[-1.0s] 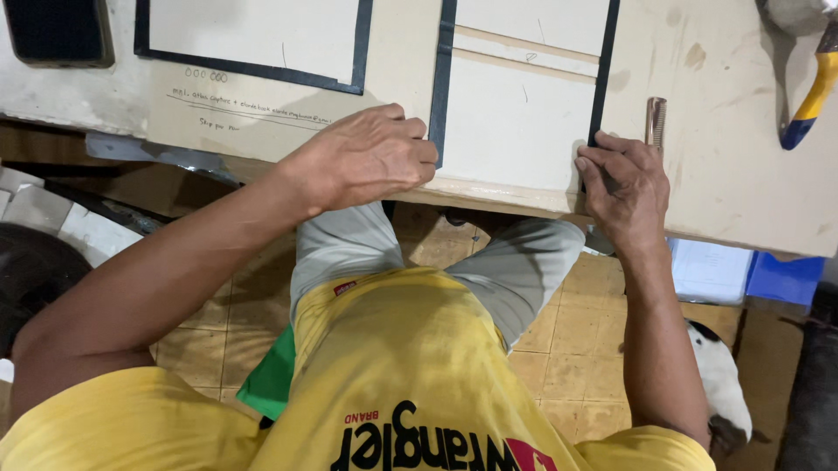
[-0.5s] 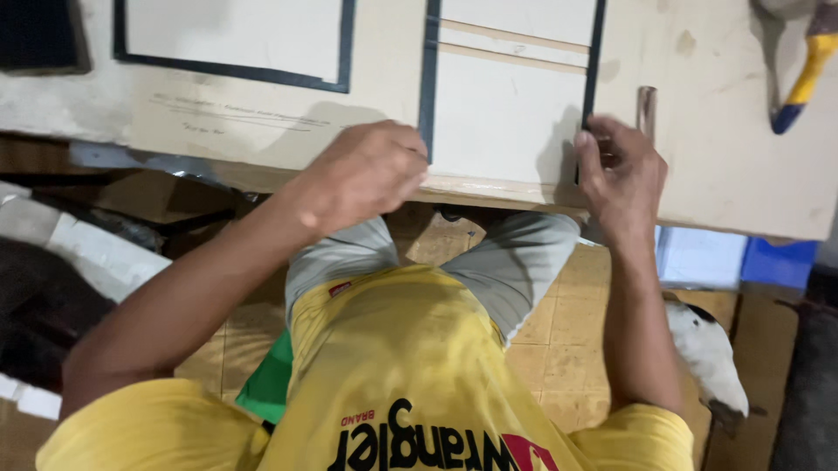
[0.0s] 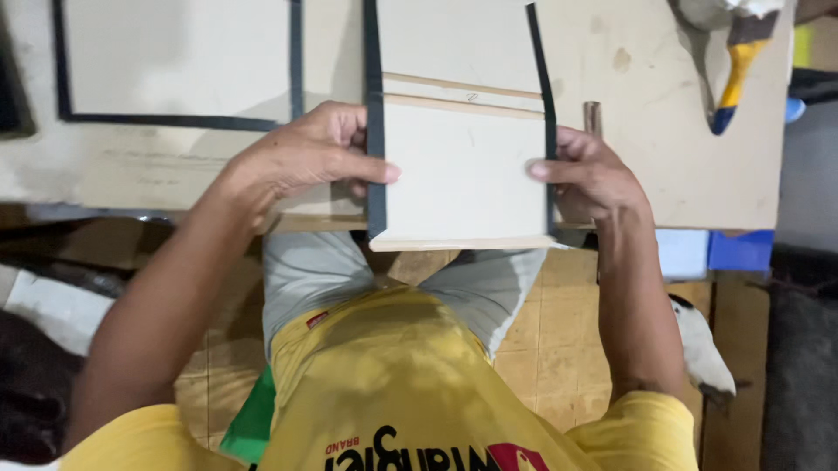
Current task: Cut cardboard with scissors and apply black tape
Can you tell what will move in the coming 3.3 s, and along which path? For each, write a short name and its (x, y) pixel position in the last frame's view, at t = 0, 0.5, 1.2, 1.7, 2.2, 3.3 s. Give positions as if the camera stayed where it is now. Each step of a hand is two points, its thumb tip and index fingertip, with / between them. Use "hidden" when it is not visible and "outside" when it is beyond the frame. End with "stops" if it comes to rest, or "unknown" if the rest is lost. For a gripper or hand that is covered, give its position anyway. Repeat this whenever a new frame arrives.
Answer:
cardboard panel with black taped edges: (461, 102) (487, 129) (474, 56) (464, 41) stops
small flat metal tool: (592, 122) (592, 122) (593, 132) (594, 140) (520, 153) (528, 132)
left hand: (392, 172)/(391, 156) (379, 155)/(337, 180) (421, 106)/(400, 48) (484, 173)/(492, 115) (493, 159)/(501, 107) (441, 145)/(460, 81)
right hand: (529, 168)/(530, 143) (550, 170)/(549, 162) (543, 115)/(558, 86) (583, 165)/(610, 133) (536, 172)/(522, 143) (523, 159)/(515, 136)

